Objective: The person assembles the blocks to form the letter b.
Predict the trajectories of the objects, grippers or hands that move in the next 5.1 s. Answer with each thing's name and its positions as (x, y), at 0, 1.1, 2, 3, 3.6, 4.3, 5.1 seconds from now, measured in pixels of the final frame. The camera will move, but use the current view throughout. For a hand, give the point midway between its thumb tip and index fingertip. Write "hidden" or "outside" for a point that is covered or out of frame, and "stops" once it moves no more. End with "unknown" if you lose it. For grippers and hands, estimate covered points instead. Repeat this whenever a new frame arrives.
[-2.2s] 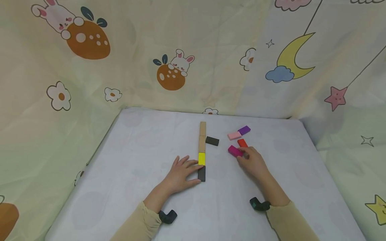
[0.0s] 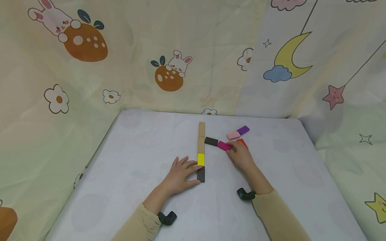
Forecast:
red block: (242, 142) (242, 142) (241, 145) (236, 155) (234, 157) stops
right hand: (229, 148) (249, 146) (244, 145) (239, 155) (236, 158) (235, 158) (232, 159)

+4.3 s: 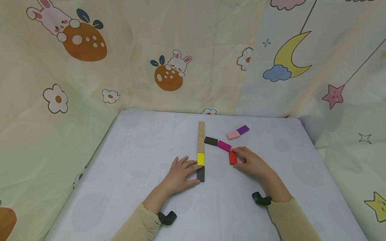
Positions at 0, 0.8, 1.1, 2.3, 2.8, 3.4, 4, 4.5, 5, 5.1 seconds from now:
right hand: (235, 158) (231, 158) (231, 158) (233, 156) (235, 158) (241, 147) (242, 138) (239, 138) stops

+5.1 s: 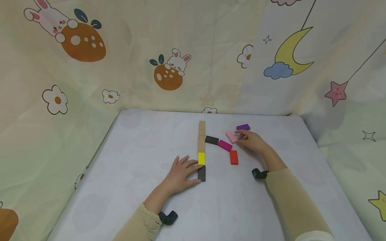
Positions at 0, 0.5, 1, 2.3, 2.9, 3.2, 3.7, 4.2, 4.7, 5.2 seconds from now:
light pink block: (232, 137) (232, 137) (233, 137) (239, 145) (238, 158) (233, 166) (230, 171) (230, 172) stops
right hand: (238, 137) (233, 136) (235, 137) (243, 147) (240, 160) (236, 168) (232, 174) stops

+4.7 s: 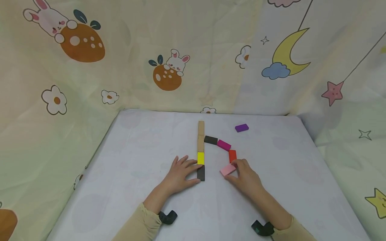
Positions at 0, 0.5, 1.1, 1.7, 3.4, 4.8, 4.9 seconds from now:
right hand: (231, 172) (230, 172) (231, 171) (234, 168) (235, 167) (248, 127) (247, 127)

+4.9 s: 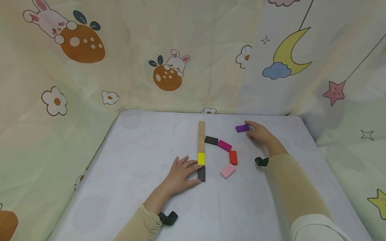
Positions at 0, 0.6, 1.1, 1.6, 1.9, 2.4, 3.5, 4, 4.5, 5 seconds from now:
purple block: (242, 128) (243, 129) (244, 131) (244, 133) (240, 138) (230, 152) (214, 173) stops
right hand: (248, 127) (247, 130) (248, 131) (248, 133) (244, 139) (234, 154) (217, 175) (218, 176) (218, 176) (219, 172)

